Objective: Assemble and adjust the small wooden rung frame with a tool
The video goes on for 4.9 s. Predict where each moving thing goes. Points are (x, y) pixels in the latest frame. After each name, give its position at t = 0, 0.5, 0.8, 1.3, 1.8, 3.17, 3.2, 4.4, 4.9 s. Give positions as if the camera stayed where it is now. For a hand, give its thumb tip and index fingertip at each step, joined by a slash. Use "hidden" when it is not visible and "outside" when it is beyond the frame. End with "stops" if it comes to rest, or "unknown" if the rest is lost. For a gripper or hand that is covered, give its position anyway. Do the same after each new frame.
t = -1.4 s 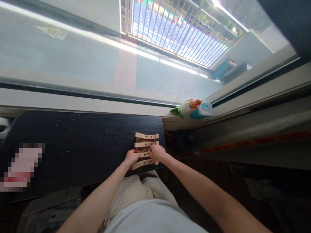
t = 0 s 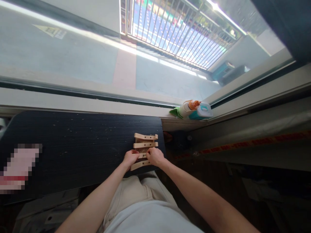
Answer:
right hand: (149, 152)/(149, 154) (149, 156)/(150, 157) (158, 153)/(158, 153) (158, 157)/(157, 157) (157, 159)/(156, 160) (156, 156)/(156, 157) (156, 155)/(156, 157) (156, 154)/(156, 157) (155, 153)/(154, 153)

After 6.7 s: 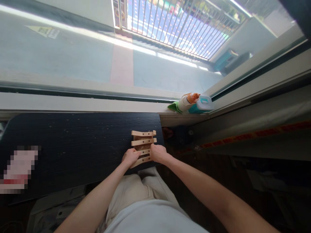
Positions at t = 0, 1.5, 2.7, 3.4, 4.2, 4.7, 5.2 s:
right hand: (151, 153)/(153, 152) (156, 156)/(154, 153) (156, 152)/(156, 152) (154, 153)/(153, 152) (146, 155)/(148, 156) (147, 156)/(146, 158) (144, 154)/(145, 155)

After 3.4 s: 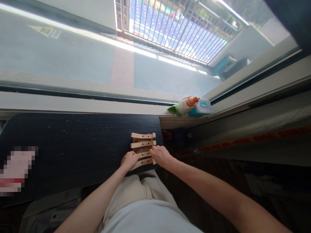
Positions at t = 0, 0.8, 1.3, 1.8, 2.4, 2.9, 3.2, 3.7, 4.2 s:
right hand: (154, 155)/(153, 154) (146, 157)/(148, 158) (147, 158)/(146, 159) (145, 156)/(145, 157) (143, 160)/(143, 162) (146, 156)/(146, 156) (144, 161)/(143, 163) (146, 157)/(146, 158) (146, 156)/(145, 157)

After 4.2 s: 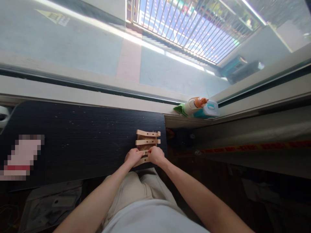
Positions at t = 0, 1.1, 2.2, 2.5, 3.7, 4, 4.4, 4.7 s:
small wooden rung frame: (147, 146) (147, 146) (147, 147) (148, 148) (150, 150) (146, 143) (143, 139) (142, 139)
small black-handled screwdriver: hidden hidden (157, 149) (157, 151) (160, 152) (166, 148) (157, 140) (156, 138)
left hand: (143, 152)/(140, 155) (143, 152)/(141, 156) (144, 153)/(140, 153) (144, 155)/(142, 152) (151, 144)/(150, 141) (139, 146)/(134, 139) (132, 135)/(129, 135) (137, 135)/(135, 134)
right hand: (149, 154)/(148, 155) (150, 154)/(150, 156) (157, 152)/(156, 150) (159, 154)/(160, 156) (161, 155)/(159, 150) (166, 152)/(164, 147) (155, 141)/(154, 141) (155, 140)/(154, 141)

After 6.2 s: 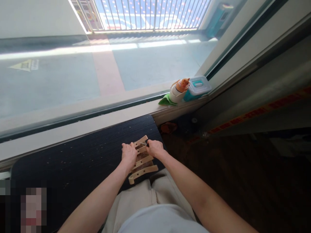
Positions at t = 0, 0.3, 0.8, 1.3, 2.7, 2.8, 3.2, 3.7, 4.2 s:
small black-handled screwdriver: (146, 144) (147, 146) (142, 151) hidden hidden hidden hidden hidden hidden
left hand: (134, 161)/(133, 143) (134, 160)/(133, 143) (128, 162)/(124, 156) (128, 157)/(128, 157) stops
right hand: (147, 147)/(148, 146) (148, 147)/(150, 145) (144, 153)/(146, 154) (140, 156)/(140, 158) (137, 155)/(138, 155) (138, 159)/(139, 160) (140, 151)/(142, 151) (139, 156)/(140, 157) (139, 157)/(140, 158)

